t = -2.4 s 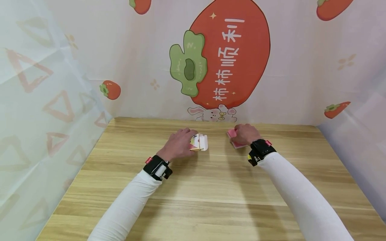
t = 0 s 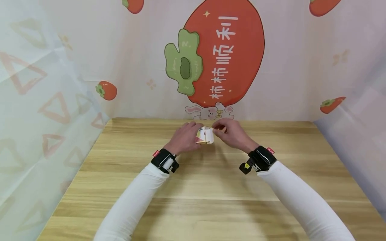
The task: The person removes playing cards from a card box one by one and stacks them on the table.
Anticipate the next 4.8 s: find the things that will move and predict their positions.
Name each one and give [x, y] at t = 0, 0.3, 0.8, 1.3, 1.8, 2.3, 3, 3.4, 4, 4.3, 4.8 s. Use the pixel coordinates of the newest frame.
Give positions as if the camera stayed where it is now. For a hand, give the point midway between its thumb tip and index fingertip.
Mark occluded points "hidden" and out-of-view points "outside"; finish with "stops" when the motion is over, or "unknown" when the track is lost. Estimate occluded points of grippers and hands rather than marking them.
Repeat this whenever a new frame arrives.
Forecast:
white and yellow card box: [202, 136] [207, 134] [212, 134] [209, 134] [203, 135] [202, 135] [203, 137] [201, 138] [198, 139] stops
pink-backed playing card: hidden hidden hidden [219, 134] [217, 135] [216, 135] [215, 137] [220, 138] [230, 132] stops
left hand: [199, 137] [206, 134] [212, 135] [209, 134] [203, 135] [202, 137] [202, 138] [199, 139] [195, 141] stops
right hand: [211, 131] [212, 133] [216, 136] [216, 136] [219, 135] [212, 137] [210, 142] [215, 142] [224, 134] [227, 133] [228, 132]

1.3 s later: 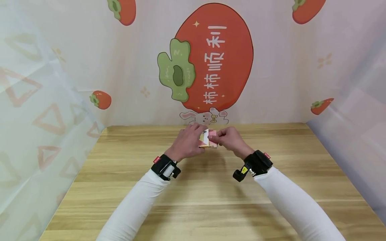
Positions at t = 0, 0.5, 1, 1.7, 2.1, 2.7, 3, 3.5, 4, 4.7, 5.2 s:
white and yellow card box: [203, 139] [198, 139] [197, 140] [198, 141] [196, 142] [193, 144] stops
pink-backed playing card: [212, 139] [211, 139] [210, 140] [209, 142] [214, 142] [224, 136] stops
left hand: [204, 139] [198, 140] [197, 141] [196, 143] [194, 144] [190, 146] stops
right hand: [210, 140] [213, 139] [206, 141] [204, 146] [210, 146] [219, 138] [221, 137] stops

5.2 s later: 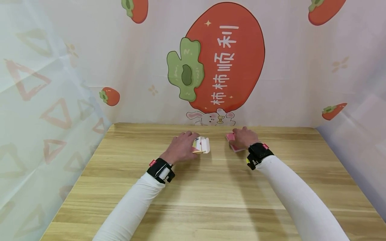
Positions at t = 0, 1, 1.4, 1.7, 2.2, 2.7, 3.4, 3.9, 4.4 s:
white and yellow card box: [198, 145] [201, 144] [205, 144] [209, 142] [213, 142] [210, 143] [203, 144] stops
pink-backed playing card: [232, 139] [241, 140] [244, 141] hidden hidden hidden hidden hidden hidden
left hand: [195, 147] [197, 146] [203, 144] [208, 143] [212, 143] [209, 144] [203, 145] [203, 146] [200, 147]
right hand: [229, 138] [219, 136] [211, 142] [212, 143] [217, 143] [218, 144] [220, 140] [212, 149] [216, 149]

